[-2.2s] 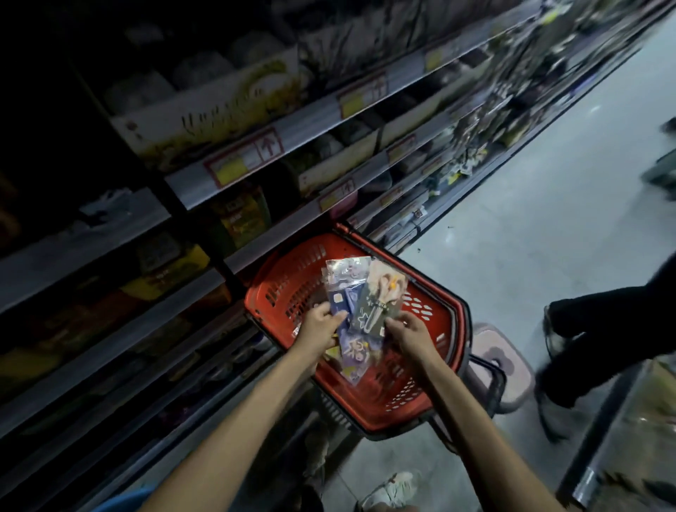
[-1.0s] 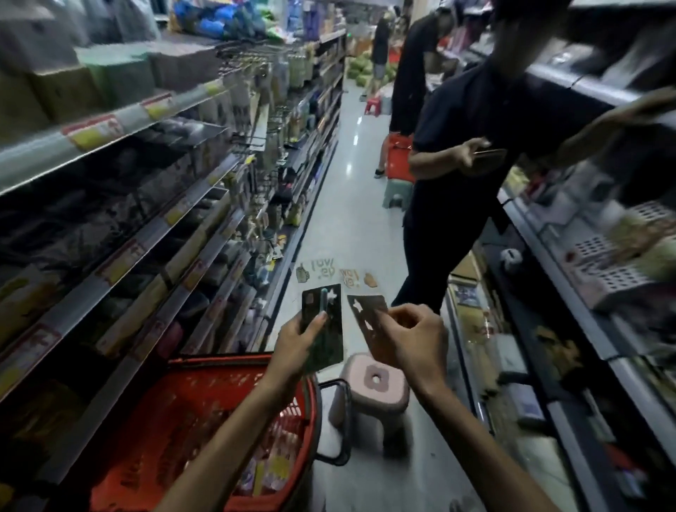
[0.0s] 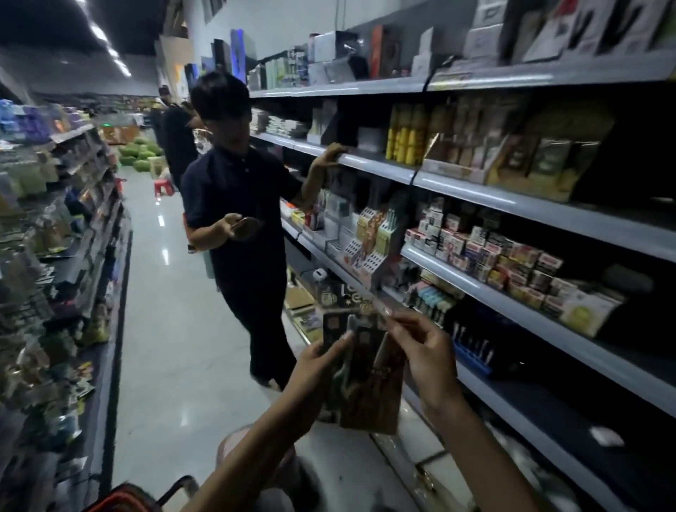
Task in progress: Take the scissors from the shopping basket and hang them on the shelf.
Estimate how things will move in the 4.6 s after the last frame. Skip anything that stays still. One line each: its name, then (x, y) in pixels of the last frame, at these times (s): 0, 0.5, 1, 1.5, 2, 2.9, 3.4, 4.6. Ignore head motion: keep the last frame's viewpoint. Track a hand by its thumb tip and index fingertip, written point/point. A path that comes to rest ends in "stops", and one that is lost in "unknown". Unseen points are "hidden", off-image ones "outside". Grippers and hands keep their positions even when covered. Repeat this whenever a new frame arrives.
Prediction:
teal scissors pack: (338, 354) (607, 428) hidden hidden hidden hidden hidden hidden
pink scissors pack: (376, 369) outside hidden hidden hidden hidden hidden hidden
left hand: (351, 331)/(361, 338) (583, 388)/(593, 388) unknown
right hand: (389, 323)/(386, 317) outside unknown

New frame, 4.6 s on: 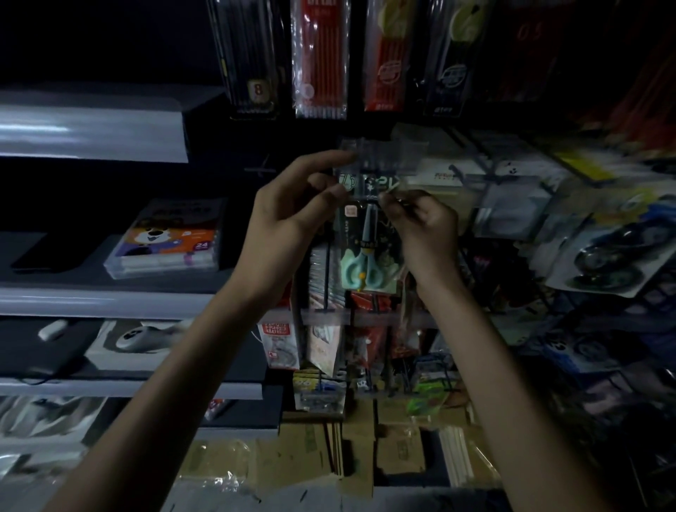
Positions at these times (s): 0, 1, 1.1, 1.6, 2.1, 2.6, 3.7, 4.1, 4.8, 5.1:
teal scissors pack: (370, 232) (367, 235) (367, 232) (368, 232) (363, 205) (358, 197) (364, 192) stops
pink scissors pack: hidden hidden hidden hidden hidden hidden (396, 332) (390, 336) (385, 321) (396, 312)
left hand: (340, 191)/(353, 164) (345, 254)/(340, 251) (345, 255)/(341, 252) (346, 275)/(342, 275) (339, 247)/(335, 246) (335, 253)/(335, 239) (353, 279)/(362, 276) (390, 337)/(387, 334) (345, 292)/(356, 283) (341, 241)/(339, 220)
right hand: (385, 197)/(385, 201) (381, 213)/(380, 227) (378, 239)/(381, 240) (373, 267)/(382, 282) (371, 231)/(382, 245) (360, 234)/(371, 232) (406, 257)/(396, 267) (420, 265)/(412, 270) (396, 294)/(393, 289) (409, 281)/(406, 275)

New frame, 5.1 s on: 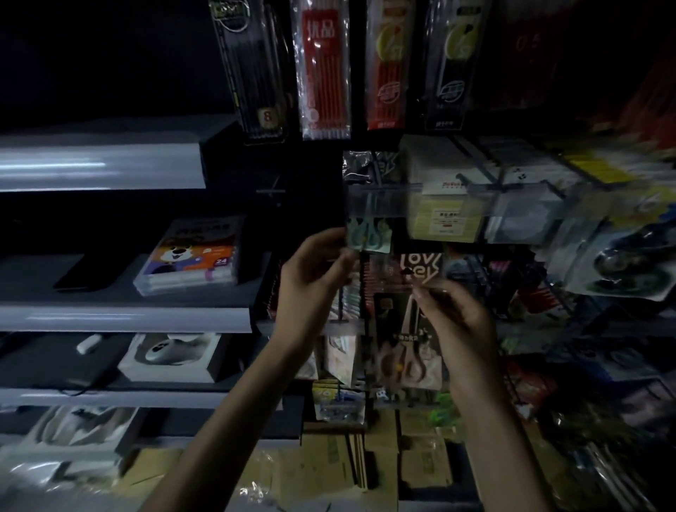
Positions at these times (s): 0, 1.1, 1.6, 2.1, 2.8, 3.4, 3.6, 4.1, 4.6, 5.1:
pink scissors pack: (407, 322) (379, 264) (376, 252) (375, 252) (378, 253) (375, 250) (372, 241) (370, 217) (370, 213) (371, 211)
left hand: (350, 254)/(347, 234) (340, 202)/(351, 186) (339, 199)/(351, 184) (336, 223)/(347, 211) (351, 267)/(349, 256) (357, 283)/(352, 279) (352, 271)/(347, 270) (354, 244)/(347, 238) (357, 257)/(354, 238) (358, 256)/(360, 236)
right hand: (418, 290)/(416, 285) (396, 222)/(391, 225) (392, 208)/(390, 213) (389, 213)/(389, 214) (402, 262)/(408, 253) (393, 284)/(402, 274) (385, 269)/(394, 265) (381, 235)/(393, 231) (376, 267)/(387, 223) (374, 258)/(379, 223)

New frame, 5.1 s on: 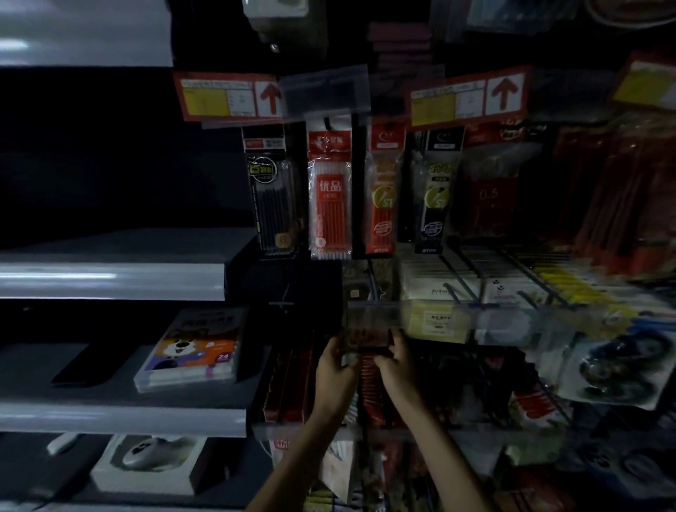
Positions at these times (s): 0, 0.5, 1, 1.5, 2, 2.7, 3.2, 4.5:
left hand: (357, 355)/(358, 335) (358, 357)/(358, 332) (353, 363)/(355, 338) (356, 366)/(349, 342) (267, 476)/(260, 443) outside unknown
right hand: (372, 357)/(376, 322) (365, 345)/(381, 324) (367, 344)/(375, 321) (371, 361)/(395, 329) (303, 461)/(322, 401) outside unknown

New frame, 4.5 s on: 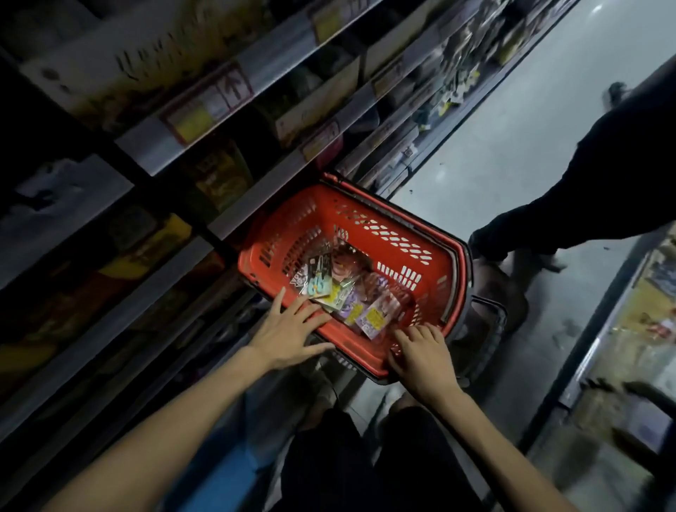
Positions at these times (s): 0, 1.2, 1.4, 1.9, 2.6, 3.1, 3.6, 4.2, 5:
purple scissors pack: (378, 312) (367, 299) (358, 303) (341, 278) (314, 269) (312, 268) (310, 268) (309, 265) (321, 239)
pink scissors pack: hidden hidden hidden hidden hidden hidden (358, 303) (366, 277) (355, 234)
left hand: (334, 345)/(329, 317) (329, 308)/(323, 311) (330, 304)/(324, 310) (336, 285)/(333, 292) (312, 266)/(305, 273) (309, 268)/(304, 277) (306, 268)/(302, 274) (307, 266)/(304, 268) (347, 236)/(342, 227)
right hand: (392, 356)/(398, 349) (378, 296)/(375, 294) (374, 283)/(371, 289) (372, 299)/(356, 295) (355, 288)/(354, 284) (355, 297)/(352, 279) (361, 291)/(350, 284) (385, 286)/(382, 277) (399, 282)/(384, 247)

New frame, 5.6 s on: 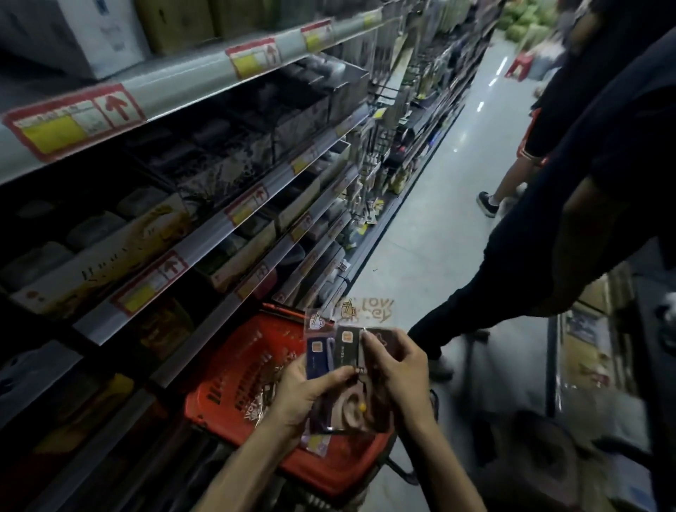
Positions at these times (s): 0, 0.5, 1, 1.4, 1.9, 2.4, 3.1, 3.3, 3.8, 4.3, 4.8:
purple scissors pack: (320, 364) (468, 461) outside hidden hidden hidden hidden hidden hidden hidden hidden
pink scissors pack: (363, 369) outside outside hidden hidden hidden hidden hidden hidden hidden hidden
left hand: (352, 373)/(344, 355) (457, 431)/(463, 418) outside unknown
right hand: (366, 336)/(365, 337) (574, 459)/(564, 461) outside unknown

